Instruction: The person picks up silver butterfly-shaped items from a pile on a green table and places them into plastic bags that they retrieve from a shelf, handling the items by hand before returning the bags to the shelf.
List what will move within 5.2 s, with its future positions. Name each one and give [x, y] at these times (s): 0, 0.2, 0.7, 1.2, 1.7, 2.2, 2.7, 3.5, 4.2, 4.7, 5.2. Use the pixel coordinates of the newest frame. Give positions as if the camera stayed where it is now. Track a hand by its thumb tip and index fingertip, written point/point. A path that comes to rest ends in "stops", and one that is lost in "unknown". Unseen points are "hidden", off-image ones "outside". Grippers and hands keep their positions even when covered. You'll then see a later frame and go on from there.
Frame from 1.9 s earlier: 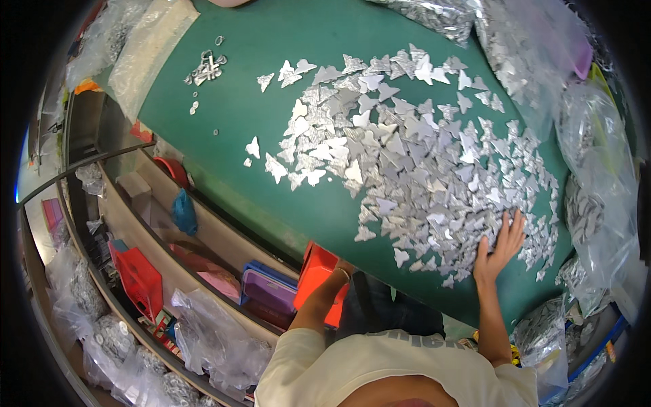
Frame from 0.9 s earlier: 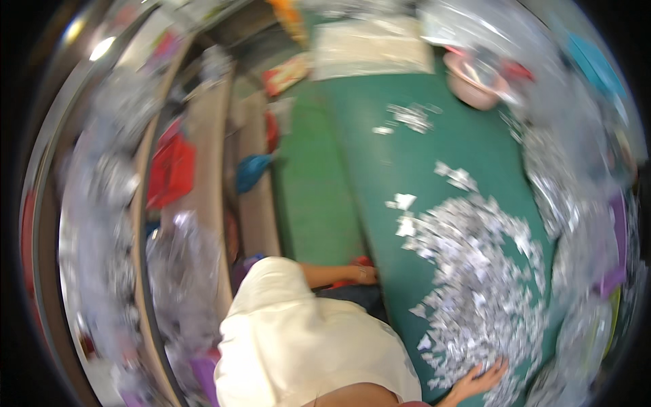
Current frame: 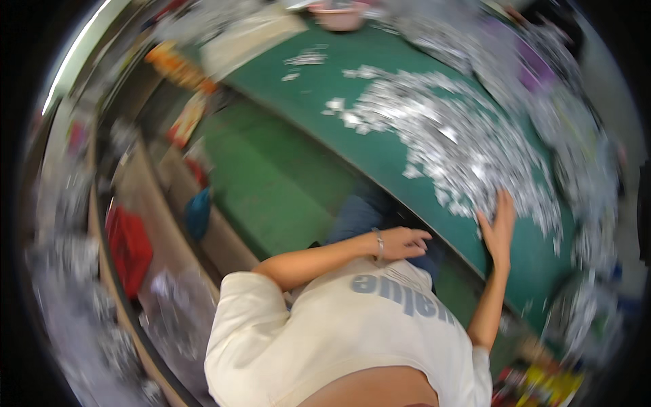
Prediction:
small bunch of silver butterfly pieces: hidden hidden hidden [475, 233] [476, 242] [462, 245] [469, 241] hidden hidden hidden hidden
silver butterfly piece: hidden hidden hidden hidden hidden hidden hidden [478, 219] [451, 200] [393, 160] [152, 248]
left hand: [420, 252]/[429, 237] [431, 256]/[440, 246] [452, 246]/[458, 250] [443, 251]/[450, 262] [447, 253]/[456, 265] [446, 250]/[457, 265] [453, 271]/[470, 265] [476, 227]/[482, 219] [450, 195]/[450, 203] [389, 164]/[392, 171] [158, 258]/[162, 251]
right hand: [483, 213]/[501, 192] [479, 222]/[499, 200] [482, 220]/[503, 207] [469, 247]/[487, 224] [460, 258]/[478, 236] [455, 261]/[462, 250] [492, 241]/[499, 236] [486, 221]/[487, 216] [475, 227]/[481, 207] [479, 208]/[478, 194] [419, 179]/[418, 173]

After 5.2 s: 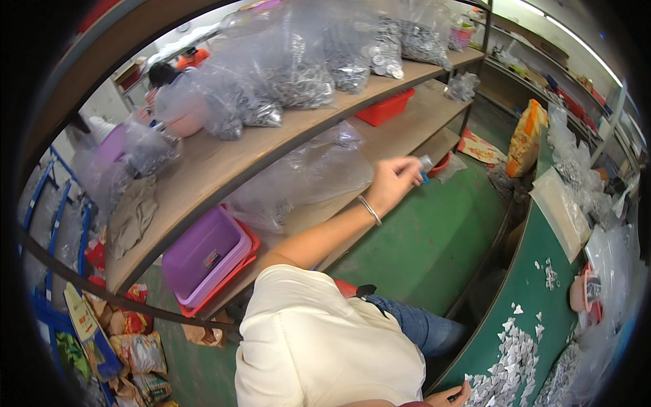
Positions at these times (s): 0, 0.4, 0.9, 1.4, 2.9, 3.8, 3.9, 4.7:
silver butterfly piece: [425, 163] [256, 75] hidden hidden hidden hidden hidden hidden
silver butterfly piece: hidden hidden hidden hidden hidden [500, 332] [505, 291] hidden
left hand: [418, 169]/[421, 172] [259, 73]/[259, 73] [202, 49]/[203, 54] [231, 67]/[223, 71] [454, 384]/[467, 388] [497, 330]/[502, 328] [502, 290]/[506, 287] [269, 7]/[266, 6]
right hand: [465, 385]/[468, 383] [462, 387]/[464, 385] [460, 387]/[461, 384] [458, 386]/[461, 382] [452, 401]/[464, 406] outside outside outside

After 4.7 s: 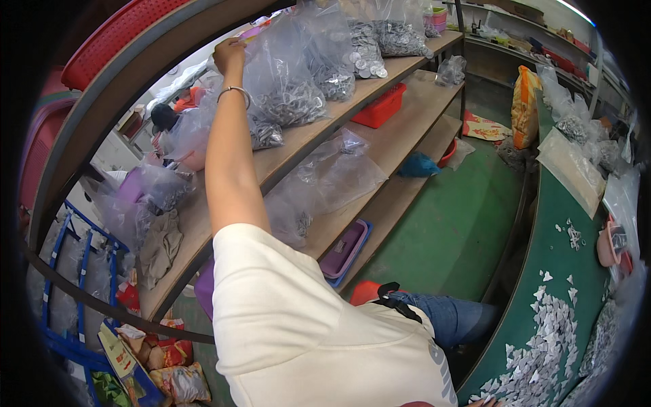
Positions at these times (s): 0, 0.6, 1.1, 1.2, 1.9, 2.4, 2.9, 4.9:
handful of silver butterfly pieces: hidden hidden hidden hidden hidden hidden outside [438, 384]
left hand: [243, 41]/[240, 40] [212, 94]/[213, 92] [204, 98]/[204, 100] [208, 84]/[207, 88] [515, 354]/[535, 356] [469, 394]/[489, 399] [487, 377]/[490, 389] [433, 392]/[420, 395]

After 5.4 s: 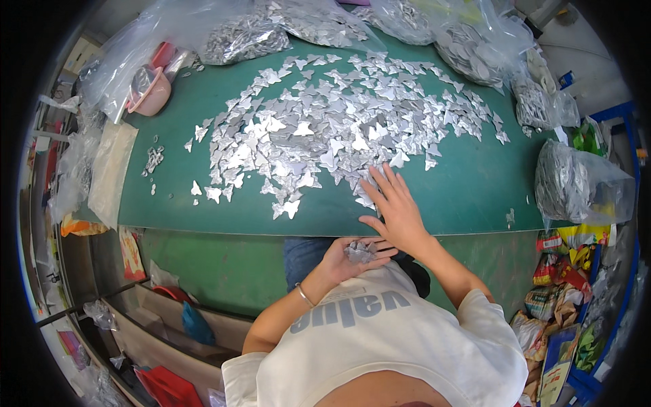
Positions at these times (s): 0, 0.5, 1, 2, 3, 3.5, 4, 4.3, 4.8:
handful of silver butterfly pieces: [360, 251] [357, 257] [366, 264] [320, 102] [319, 25] hidden hidden hidden hidden
left hand: [363, 234]/[384, 237] [361, 224]/[387, 231] [371, 244]/[389, 247] [310, 84]/[319, 71] [290, 19]/[293, 16] [332, 48]/[322, 32] [372, 175]/[376, 147] [356, 200]/[366, 177] [376, 251]/[389, 250]
right hand: [367, 217]/[367, 184] [369, 266]/[361, 254] [399, 246]/[389, 242] [419, 203]/[416, 193] [416, 206]/[414, 198] [410, 206]/[409, 196] [383, 174]/[390, 132] [371, 208]/[376, 169] [386, 206]/[389, 168]

